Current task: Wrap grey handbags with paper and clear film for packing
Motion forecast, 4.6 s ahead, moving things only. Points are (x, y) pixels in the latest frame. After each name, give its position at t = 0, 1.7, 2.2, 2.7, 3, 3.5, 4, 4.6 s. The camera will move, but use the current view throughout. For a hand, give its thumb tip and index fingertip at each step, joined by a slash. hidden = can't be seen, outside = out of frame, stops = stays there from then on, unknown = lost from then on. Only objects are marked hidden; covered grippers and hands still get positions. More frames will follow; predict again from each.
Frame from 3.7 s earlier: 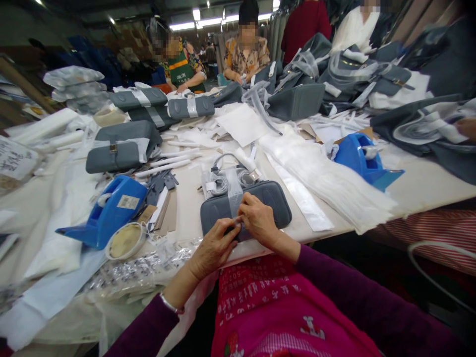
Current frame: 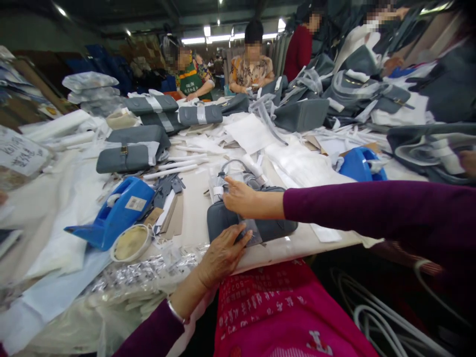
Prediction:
grey handbag with film band: (249, 218) (251, 230) stops
small brown hang tag: hidden hidden hidden hidden hidden (239, 121) (248, 158) (279, 180)
left hand: (243, 250)/(253, 235) (167, 201)/(174, 195) (152, 219)/(154, 212) (156, 241)/(163, 242) (161, 246)/(165, 245) (139, 165)/(135, 166) (212, 88)/(206, 83) (262, 86)/(253, 81)

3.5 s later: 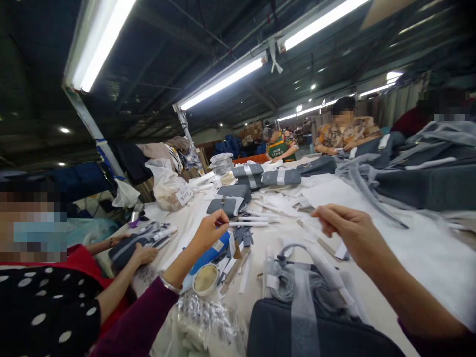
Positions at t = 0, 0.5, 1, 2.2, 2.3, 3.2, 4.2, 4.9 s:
small brown hang tag: (306, 209) (304, 256) (341, 299) hidden hidden (321, 236) (307, 233) (303, 232)
left hand: (229, 225)/(227, 225) (278, 202)/(275, 198) (311, 215)/(303, 212) (309, 261)/(313, 252) (310, 262)/(313, 253) (310, 249)/(306, 242) (313, 241)/(307, 232) (292, 235)/(289, 224)
right hand: (318, 209)/(313, 217) (282, 222)/(274, 214) (327, 269)/(317, 262) (316, 255)/(317, 258) unknown

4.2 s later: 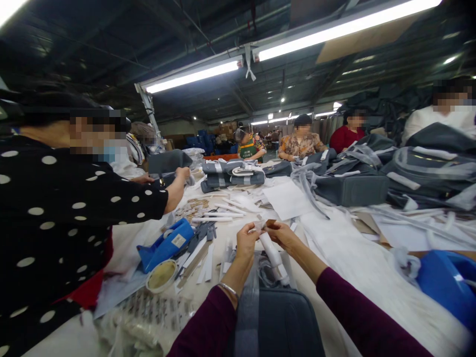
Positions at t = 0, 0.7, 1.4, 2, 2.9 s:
small brown hang tag: (260, 225) (258, 225) (260, 226) (262, 227) (284, 229)
left hand: (264, 231)/(261, 224) (248, 227)/(247, 218) (251, 221)/(255, 215) (260, 223)/(262, 223) (269, 239)/(273, 240)
right hand: (264, 231)/(264, 227) (258, 230)/(260, 232) (259, 233)/(258, 233) (263, 227)/(259, 224) (289, 226)/(287, 227)

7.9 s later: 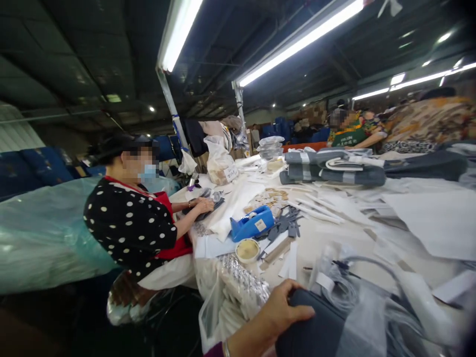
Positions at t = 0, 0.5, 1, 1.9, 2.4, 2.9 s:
grey handbag with film band: (361, 329) outside outside outside outside outside
left hand: (317, 318)/(308, 295) (312, 313)/(307, 292) (313, 308)/(308, 287) (321, 312)/(304, 286) (326, 318)/(309, 295) (329, 327)/(315, 311)

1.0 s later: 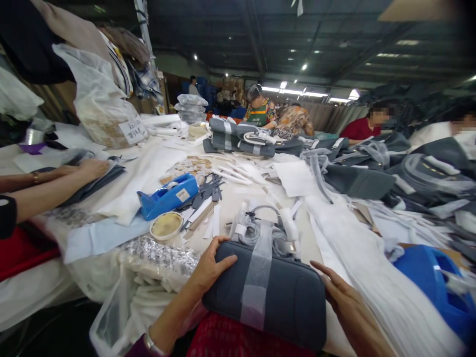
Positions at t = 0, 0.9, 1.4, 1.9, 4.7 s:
grey handbag with film band: (262, 286) (268, 283) (267, 286) (267, 289) (262, 243)
left hand: (235, 255)/(230, 241) (240, 255)/(226, 241) (243, 258)/(230, 246) (246, 263)/(235, 256) (317, 264)/(307, 260)
right hand: (320, 274)/(309, 264) (301, 265)/(303, 253) (298, 272)/(294, 274) (302, 277)/(293, 273) (285, 181)/(285, 170)

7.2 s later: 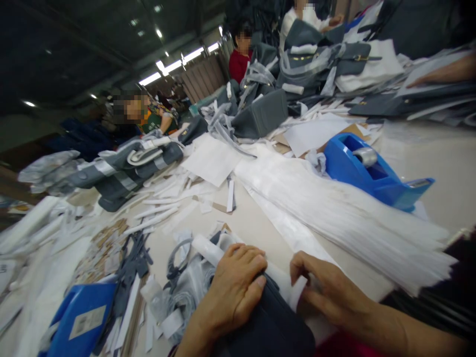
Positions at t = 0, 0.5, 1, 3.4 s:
grey handbag with film band: (249, 319) (245, 315) (250, 328) outside
white wrapping paper sheet: (296, 293) (268, 277) (266, 269) hidden
left hand: (265, 280)/(271, 280) (261, 279)/(265, 274) (267, 273)/(271, 271) (103, 303)/(112, 280)
right hand: (308, 296)/(297, 288) (275, 299)/(284, 298) (287, 292)/(286, 296) outside

